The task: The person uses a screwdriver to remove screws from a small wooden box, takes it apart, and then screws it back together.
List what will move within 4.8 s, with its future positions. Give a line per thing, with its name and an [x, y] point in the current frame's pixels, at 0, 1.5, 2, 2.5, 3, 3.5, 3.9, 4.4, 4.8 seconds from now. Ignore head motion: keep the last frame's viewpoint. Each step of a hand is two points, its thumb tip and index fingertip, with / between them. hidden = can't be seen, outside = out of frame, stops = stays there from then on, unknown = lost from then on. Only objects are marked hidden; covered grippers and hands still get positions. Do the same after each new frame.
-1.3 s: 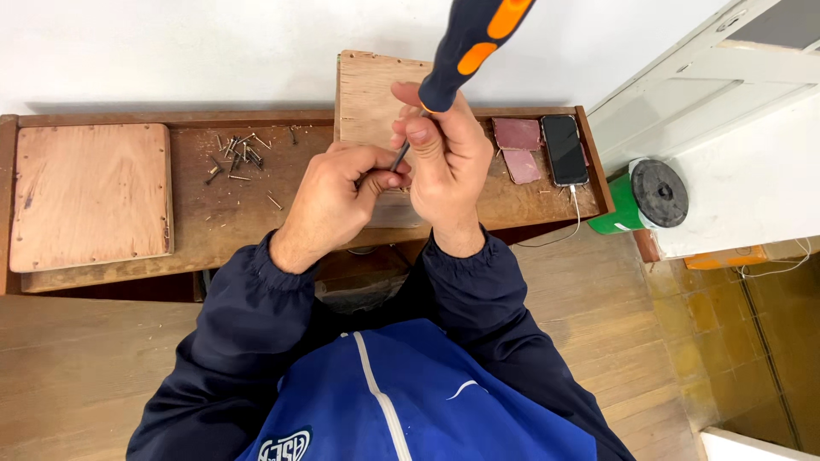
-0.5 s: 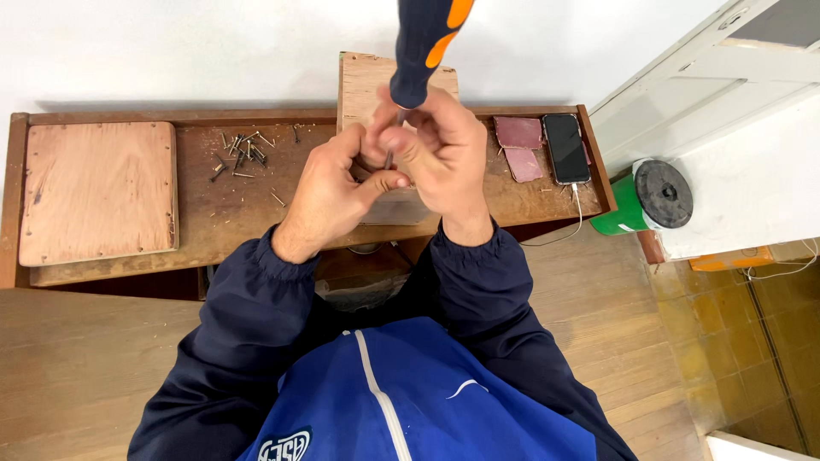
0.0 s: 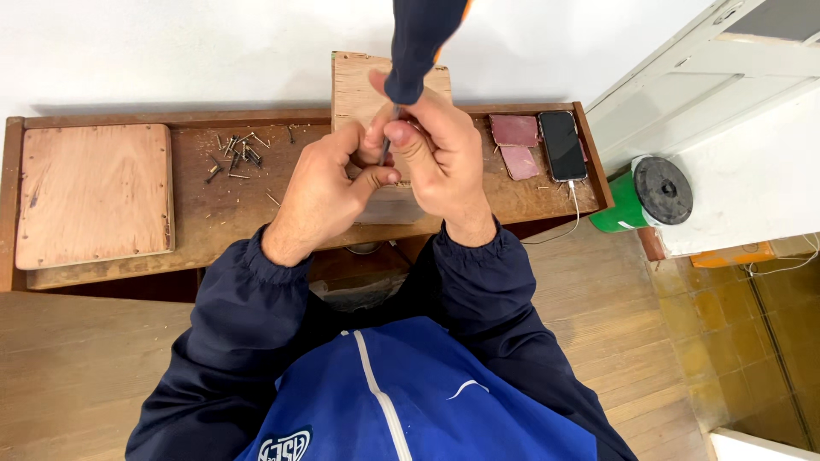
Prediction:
navy and orange screwdriver: [410, 70] [424, 72] [451, 36] outside [462, 45] [472, 35] [512, 102] [534, 118] [505, 100]
left hand: [393, 172]/[364, 169] [400, 170]/[368, 175] [402, 165]/[398, 167] [382, 171]/[393, 160] [371, 172]/[397, 166] [383, 173]/[385, 173] [370, 187]/[340, 139] [370, 181]/[353, 151] [371, 186]/[353, 156]
right hand: [392, 124]/[375, 77] [392, 122]/[382, 112] [425, 102]/[467, 1] [465, 6]/outside outside outside [649, 64]/[578, 58] [672, 104]/[571, 74] [585, 111]/outside

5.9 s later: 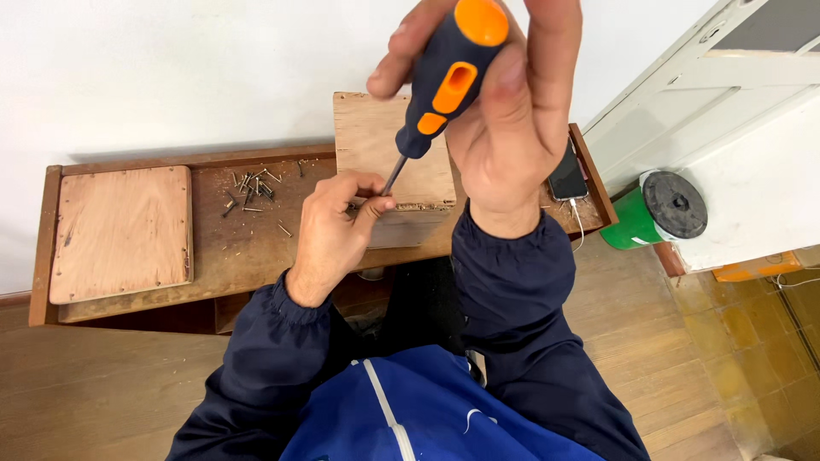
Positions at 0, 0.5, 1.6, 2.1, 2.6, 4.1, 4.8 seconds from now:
navy and orange screwdriver: [436, 102] [429, 97] [415, 90] [441, 93] [444, 81] [433, 71] [487, 99]
left hand: [386, 198]/[383, 196] [385, 197]/[398, 193] [391, 201]/[383, 201] [382, 195]/[392, 194] [393, 195]/[374, 202] [394, 208]/[383, 188] [393, 204]/[377, 213]
right hand: [508, 69]/outside [493, 67]/outside [469, 84]/outside [463, 131]/[460, 7] [419, 66]/[441, 2] [512, 50]/outside [475, 85]/outside

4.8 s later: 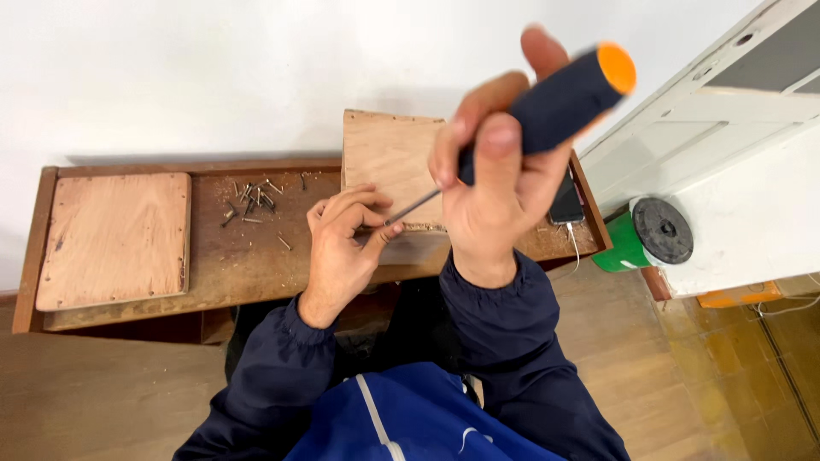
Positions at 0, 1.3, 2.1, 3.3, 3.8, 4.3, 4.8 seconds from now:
navy and orange screwdriver: [512, 138] [449, 124] [378, 130] [551, 144] [489, 172] [519, 197] [463, 196]
U-shaped plywood box body: [410, 247] [383, 252] [382, 255] [389, 246] [389, 246] [389, 246] [385, 202]
small plywood panel: [397, 169] [397, 169] [397, 169] [397, 169] [397, 169] [397, 169] [287, 172]
small metal screw: [386, 224] [338, 232] [340, 236] [362, 227] hidden hidden hidden
left hand: [400, 225]/[383, 233] [377, 235]/[371, 213] [373, 236]/[369, 215] [361, 226]/[360, 221] [283, 196]/[285, 193] [321, 223]/[315, 187] [269, 238]/[257, 230]
right hand: [503, 126]/[532, 41] [424, 114]/[512, 46] [431, 104]/[422, 41] [540, 177]/[525, 113] [505, 174]/[468, 155] [527, 188]/[505, 183] [460, 194]/[449, 197]

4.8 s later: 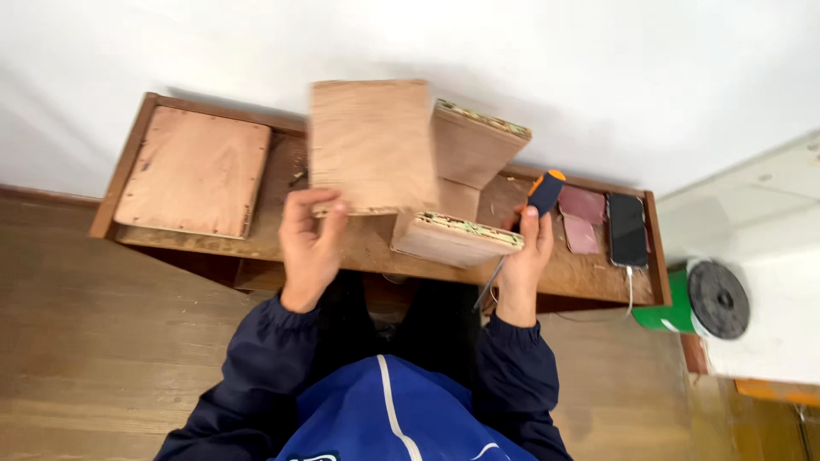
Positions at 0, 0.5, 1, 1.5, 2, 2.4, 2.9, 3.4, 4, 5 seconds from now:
navy and orange screwdriver: [534, 211] [523, 215] [524, 226] [528, 227] [528, 227] [525, 227] [532, 236] [528, 262] [582, 254] [693, 216]
U-shaped plywood box body: [457, 199] [443, 195] [442, 193] [444, 194] [445, 193] [443, 192] [453, 193] [460, 201] [481, 223] [457, 187]
small plywood panel: [373, 146] [214, 159] [202, 153] [204, 148] [205, 150] [194, 149] [205, 153] stops
left hand: [342, 205]/[333, 195] [245, 195]/[232, 197] [243, 182]/[233, 189] [255, 179]/[228, 170] [259, 182]/[241, 161] [250, 178]/[225, 162] [311, 192]/[297, 174] [427, 270]/[412, 250] [453, 287]/[449, 268] [435, 131]/[435, 127]
right hand: [532, 209]/[519, 209] [532, 209]/[515, 210] [535, 218]/[523, 216] [539, 222]/[522, 218] [540, 226]/[525, 221] [540, 226]/[520, 222] [541, 242]/[532, 222] [518, 257]/[532, 242] [602, 228]/[564, 232] [739, 216]/[707, 183]

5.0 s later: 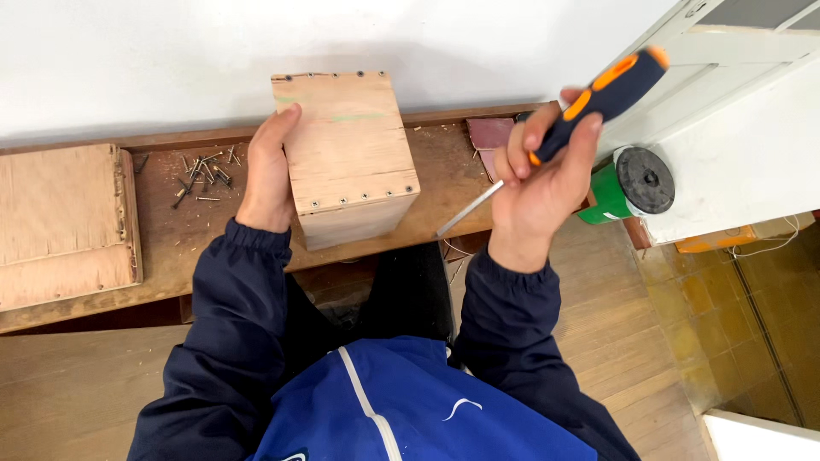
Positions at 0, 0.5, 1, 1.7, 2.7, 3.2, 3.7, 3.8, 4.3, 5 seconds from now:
navy and orange screwdriver: [564, 131] [527, 82] [517, 82] [471, 78] [540, 108] [504, 95] [497, 97] [475, 76] [464, 82] [437, 86]
small metal screw: [409, 188] [408, 190] [407, 190] [409, 191] [258, 164] [214, 156] hidden hidden hidden hidden
small metal screw: [388, 193] [388, 193] [388, 193] hidden [395, 198] [390, 193] [392, 192] [393, 191] [400, 176] hidden
left hand: [296, 108]/[302, 102] [294, 227]/[323, 194] [295, 225]/[297, 200] [396, 199]/[399, 175] [214, 149]/[213, 150] [212, 165]/[210, 161] [263, 157]/[265, 150] [297, 163]/[297, 156] [409, 177]/[406, 182] [416, 187]/[399, 172]
right hand: [602, 120]/[569, 93] [552, 80]/[535, 26] [540, 76]/[523, 27] [519, 63]/[483, 44] [607, 121]/[508, 85] [576, 94]/[486, 51] [529, 87]/[493, 61] [454, 76]/[468, 40] [491, 76]/[454, 30] [458, 96]/[453, 46]

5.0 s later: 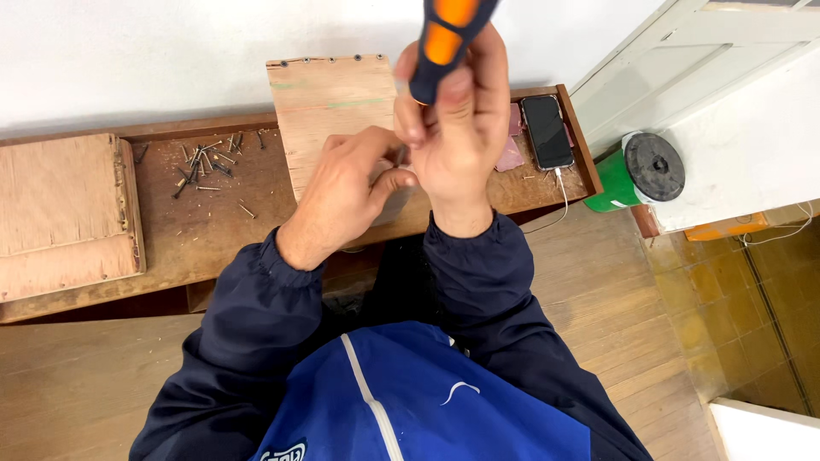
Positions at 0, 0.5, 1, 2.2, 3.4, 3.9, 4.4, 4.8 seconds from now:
navy and orange screwdriver: [433, 67] [432, 55] [447, 59] [542, 57] [434, 54] [482, 55] [526, 54] [542, 63]
small metal screw: hidden hidden hidden hidden [369, 178] [377, 176] [389, 177] [396, 177]
left hand: [415, 174]/[398, 159] [405, 164]/[406, 162] [411, 167]/[397, 170] [393, 168]/[385, 171] [261, 154]/[252, 129] [371, 188]/[369, 168] [366, 176]/[363, 181] [353, 181]/[355, 176]
right hand: [455, 77]/[449, 24] [440, 74]/[454, 11] [438, 69]/[469, 3] [537, 69]/[512, 30] [414, 52]/[403, 45] [461, 53]/[443, 39] [500, 61]/[482, 41] [511, 68]/[492, 56]

